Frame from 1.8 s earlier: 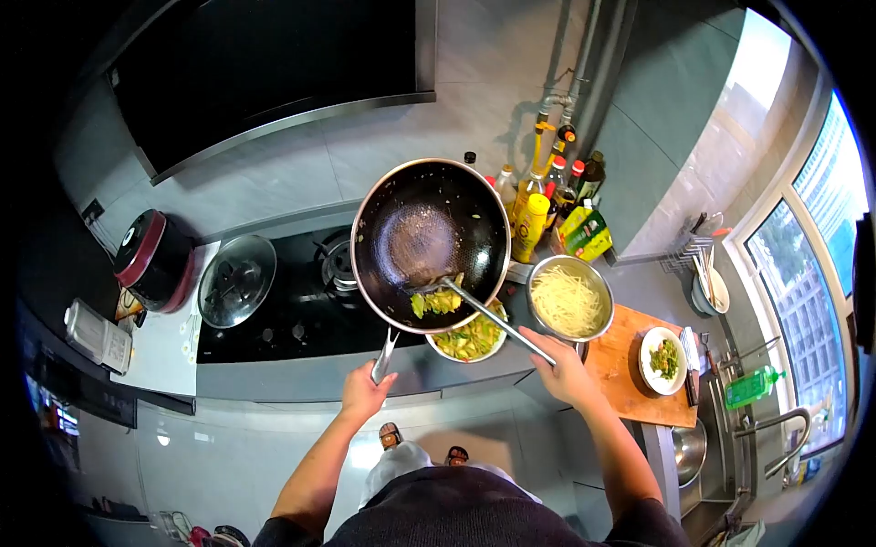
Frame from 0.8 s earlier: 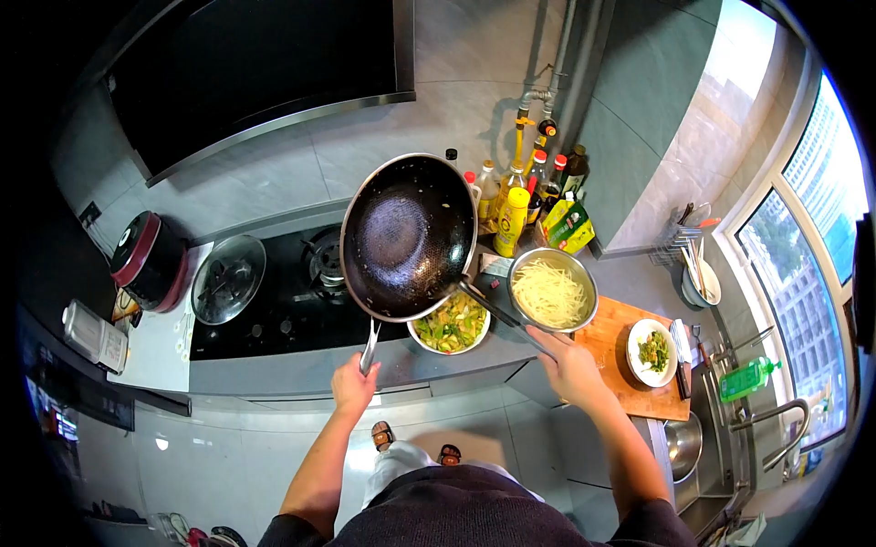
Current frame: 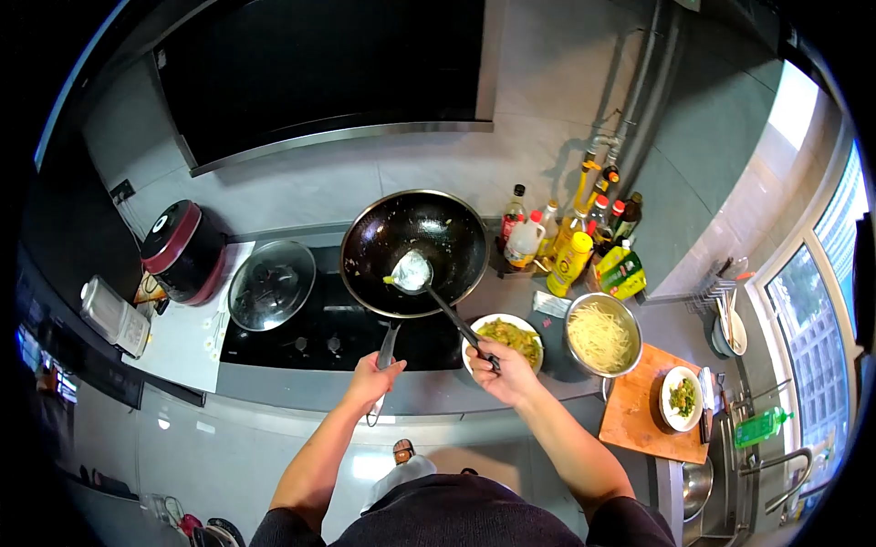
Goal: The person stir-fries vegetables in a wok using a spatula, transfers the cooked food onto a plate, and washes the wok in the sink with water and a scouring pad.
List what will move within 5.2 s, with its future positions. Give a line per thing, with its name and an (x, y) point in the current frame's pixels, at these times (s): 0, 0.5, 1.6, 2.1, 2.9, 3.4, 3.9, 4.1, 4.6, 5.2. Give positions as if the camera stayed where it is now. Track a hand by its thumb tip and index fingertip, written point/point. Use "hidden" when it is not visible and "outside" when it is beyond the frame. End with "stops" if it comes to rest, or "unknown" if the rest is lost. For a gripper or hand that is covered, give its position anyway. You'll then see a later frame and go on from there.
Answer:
black wok: (413, 254) (392, 259) stops
metal spatula: (441, 304) (405, 300) (393, 290) stops
large white plate of stir-fried vegetables: (505, 345) (505, 345) (503, 348) (484, 371) (203, 421) (161, 367) (155, 341) stops
left hand: (405, 365)/(395, 369) (367, 348)/(357, 350) (468, 358)/(465, 354) (450, 396)/(450, 389) (201, 451)/(202, 446) (159, 394)/(161, 391) (150, 366)/(150, 363) (148, 368)/(144, 363) (183, 357)/(187, 341) (322, 330)/(321, 341)
right hand: (482, 343)/(475, 338) (417, 318)/(410, 322) (531, 372)/(533, 363) (519, 392)/(524, 367) (231, 424)/(234, 402) (180, 367)/(184, 353) (169, 344)/(175, 333) (170, 345)/(180, 339) (199, 340)/(205, 335) (324, 338)/(323, 342)

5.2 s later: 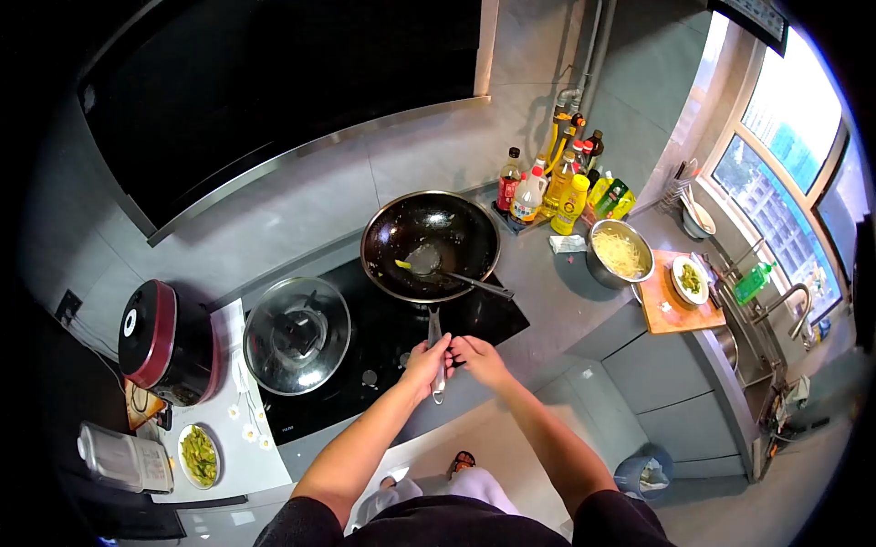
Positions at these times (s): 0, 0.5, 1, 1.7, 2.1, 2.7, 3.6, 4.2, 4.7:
black wok: (430, 246) (430, 250) (570, 274) (743, 378) (744, 355) (727, 348) (715, 352) stops
metal spatula: (458, 276) (458, 276) (458, 276) (458, 276) (458, 276) (458, 276) (715, 369) (719, 361) (721, 362)
left hand: (450, 334)/(446, 346) (440, 348)/(437, 357) (525, 389)/(525, 384) (720, 415)/(716, 415) (733, 385)/(729, 383) (729, 369)/(725, 367) (718, 355)/(711, 348) (721, 347)/(715, 342) (692, 327)/(695, 315)
right hand: (455, 339)/(447, 346) (431, 345)/(423, 354) (522, 380)/(511, 369) (729, 406)/(721, 404) (736, 390)/(733, 385) (748, 397)/(746, 394) (735, 396)/(738, 396) (734, 371)/(735, 378) (707, 325)/(706, 327)

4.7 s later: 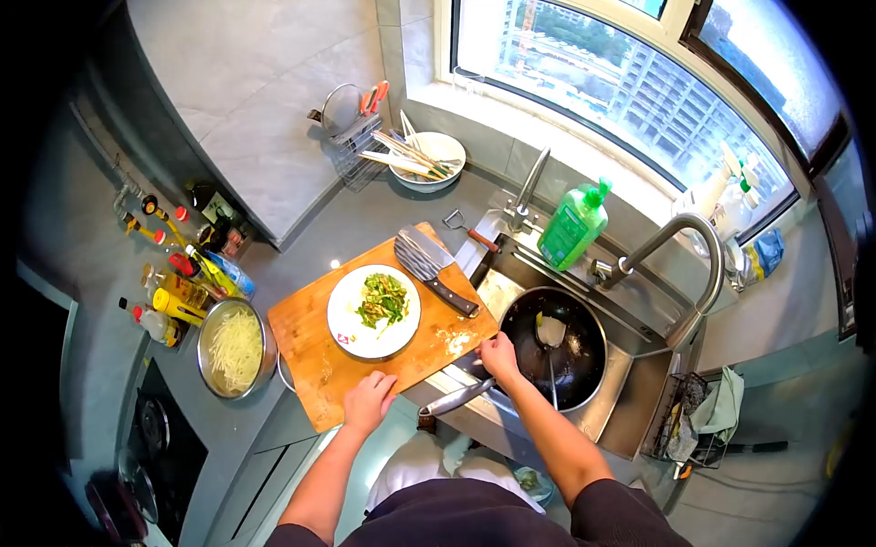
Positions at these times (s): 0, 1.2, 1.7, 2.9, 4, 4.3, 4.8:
large wooden cutting board: (381, 325) (375, 300) stops
large steel gooseneck faucet: (698, 235) (707, 254) (686, 243) stops
steel wool scouring pad: (688, 397) (688, 397) (688, 397) (688, 397) (691, 389) (701, 387) (590, 390)
left hand: (394, 399)/(394, 378) (588, 333)/(596, 318) (559, 317)/(569, 302) (538, 290)/(550, 282) (638, 435)/(649, 425) (593, 427)/(601, 414) (558, 424)/(553, 418)
right hand: (483, 340)/(487, 339) (676, 340)/(694, 325) (616, 346)/(645, 326) (548, 278)/(577, 276) (679, 407)/(690, 397) (685, 409)/(698, 397) (587, 414)/(596, 399)

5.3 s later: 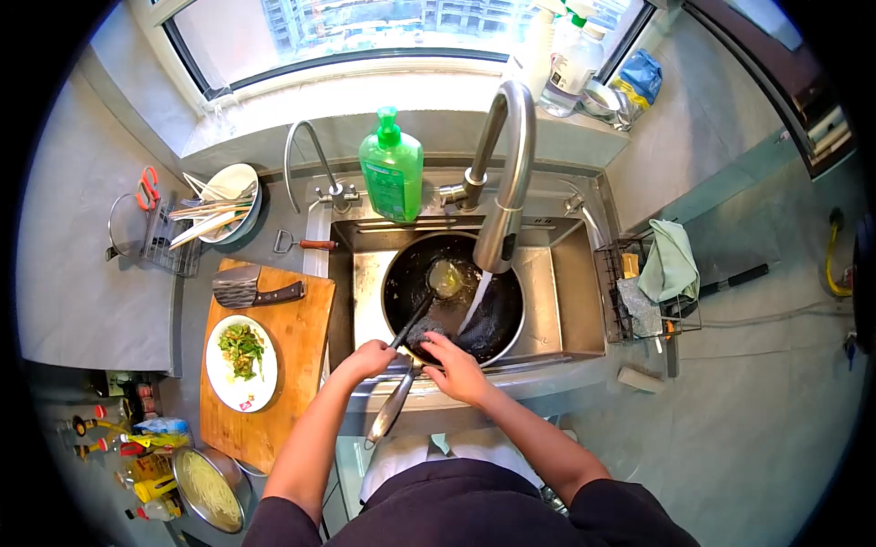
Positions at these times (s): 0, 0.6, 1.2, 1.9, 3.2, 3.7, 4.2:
metal spatula: (418, 315) (382, 323) (379, 321) (381, 328) (385, 335) (394, 334) (396, 339)
steel wool scouring pad: (426, 341) (417, 291) (413, 285) (418, 303) (413, 301) (413, 298) (439, 283)
left hand: (394, 353)/(389, 357) (343, 339)/(342, 328) (344, 327)/(344, 322) (345, 332)/(344, 328) (357, 346)/(354, 340) (382, 344)/(368, 325) (346, 343)/(350, 372)
right hand: (429, 369)/(426, 343) (415, 303)/(431, 288) (404, 316)/(409, 292) (422, 335)/(415, 311) (419, 331)/(405, 307) (425, 335)/(407, 306) (443, 315)/(449, 275)

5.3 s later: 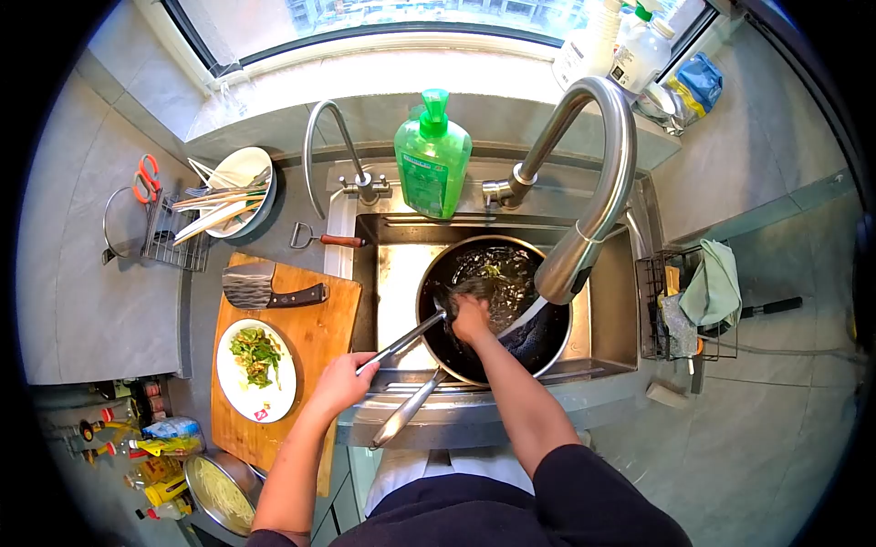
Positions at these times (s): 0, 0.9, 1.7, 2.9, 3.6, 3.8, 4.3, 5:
metal spatula: (418, 331) (399, 342) (409, 335) (410, 334) (403, 338) (421, 325) stops
steel wool scouring pad: (471, 291) (426, 318) (444, 297) (444, 301) (435, 311) (457, 300) (460, 292) (476, 293)
left hand: (375, 365)/(375, 359) (389, 354)/(386, 349) (376, 365)/(374, 358) (381, 361)/(377, 354) (391, 353)/(388, 346) (388, 354)/(385, 348) (380, 364)/(377, 359) (387, 357)/(381, 350)
right hand: (461, 317)/(456, 292) (432, 348)/(413, 334) (450, 322)/(433, 297) (458, 329)/(441, 303) (444, 343)/(423, 326) (466, 322)/(451, 303) (464, 318)/(454, 293) (476, 317)/(467, 292)

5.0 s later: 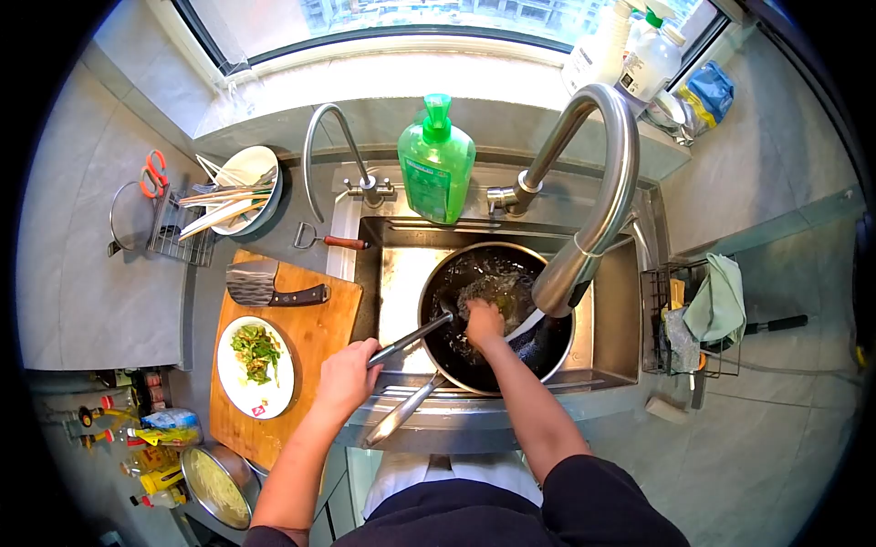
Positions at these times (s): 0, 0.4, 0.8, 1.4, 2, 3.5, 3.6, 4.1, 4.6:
metal spatula: (424, 331) (418, 327) (416, 339) (414, 334) (419, 338) (440, 356) (436, 359) (428, 351) (422, 347)
steel wool scouring pad: (478, 299) (482, 296) (456, 296) (450, 295) (453, 302) (490, 302) (463, 322) (490, 303) (453, 324)
left hand: (384, 361)/(378, 354) (382, 365)/(387, 375) (391, 367)/(392, 373) (391, 361)/(390, 348) (396, 359)/(399, 355) (410, 384)/(409, 364) (406, 382)/(405, 370) (395, 375)/(394, 364) (400, 367)/(397, 356)
right hand: (477, 324)/(469, 297) (475, 326)/(479, 296) (461, 325)/(460, 297) (451, 329)/(449, 300) (459, 334)/(448, 303) (488, 330)/(488, 309) (473, 343)/(465, 318) (478, 337)/(469, 321) (461, 349)/(449, 321)

